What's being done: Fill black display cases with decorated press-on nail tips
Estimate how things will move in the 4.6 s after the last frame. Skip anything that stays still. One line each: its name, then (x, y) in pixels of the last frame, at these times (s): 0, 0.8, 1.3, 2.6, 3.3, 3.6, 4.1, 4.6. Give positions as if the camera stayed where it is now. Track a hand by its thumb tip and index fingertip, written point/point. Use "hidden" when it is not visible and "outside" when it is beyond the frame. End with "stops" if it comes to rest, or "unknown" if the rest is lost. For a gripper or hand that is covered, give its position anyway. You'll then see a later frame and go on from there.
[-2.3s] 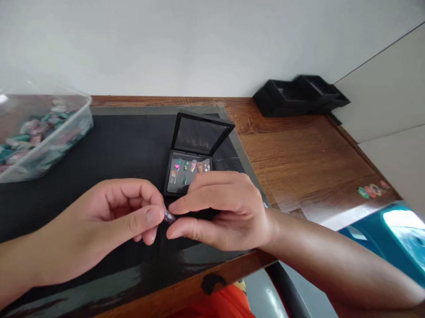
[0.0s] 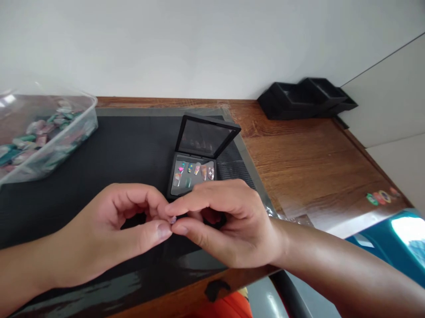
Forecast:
purple glittery press-on nail tip: (172, 220) (170, 202) (167, 207) (164, 214) (164, 207) (164, 205) (162, 205) (161, 202)
left hand: (176, 223)/(168, 233) (177, 205)/(152, 232) (170, 210)/(160, 230) (169, 210)/(154, 233) (171, 205)/(156, 230) (167, 203)/(156, 230) (170, 208)/(155, 231) (166, 203)/(152, 227)
right hand: (167, 232)/(162, 217) (159, 225)/(162, 201) (166, 222)/(165, 202) (168, 230)/(165, 220) (171, 230)/(167, 221) (170, 233)/(167, 223) (169, 242)/(162, 226) (172, 252)/(158, 222)

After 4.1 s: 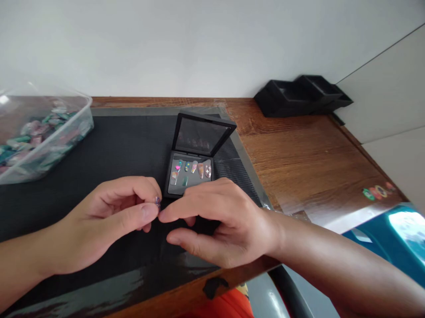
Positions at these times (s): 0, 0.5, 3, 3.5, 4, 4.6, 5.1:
purple glittery press-on nail tip: (158, 202) (157, 199) (193, 183) (194, 182) stops
silver-gray decorated press-on nail tip: hidden hidden hidden hidden (158, 206) (164, 233) (185, 244)
right hand: (166, 240)/(158, 224) (169, 249)/(155, 220) (195, 186)/(204, 192) (185, 184)/(189, 185) (173, 211)/(173, 196) (166, 241)/(170, 208) (178, 226)/(169, 224)

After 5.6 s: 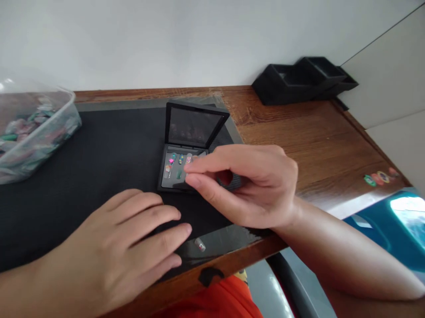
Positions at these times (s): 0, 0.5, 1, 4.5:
left hand: (174, 244)/(187, 233) (192, 288)/(198, 245) (199, 245)/(215, 237) unknown
right hand: (180, 176)/(180, 182) (178, 187)/(178, 187) (184, 180)/(186, 187) (191, 165)/(190, 170)

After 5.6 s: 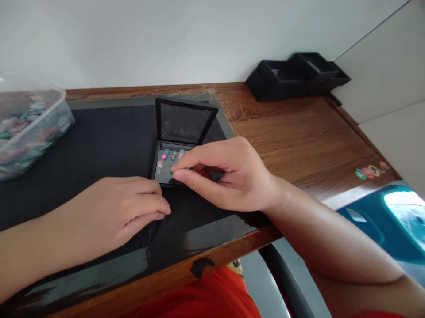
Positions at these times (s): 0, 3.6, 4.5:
right hand: (173, 173)/(173, 179) (170, 187)/(173, 188) (160, 223)/(176, 214)

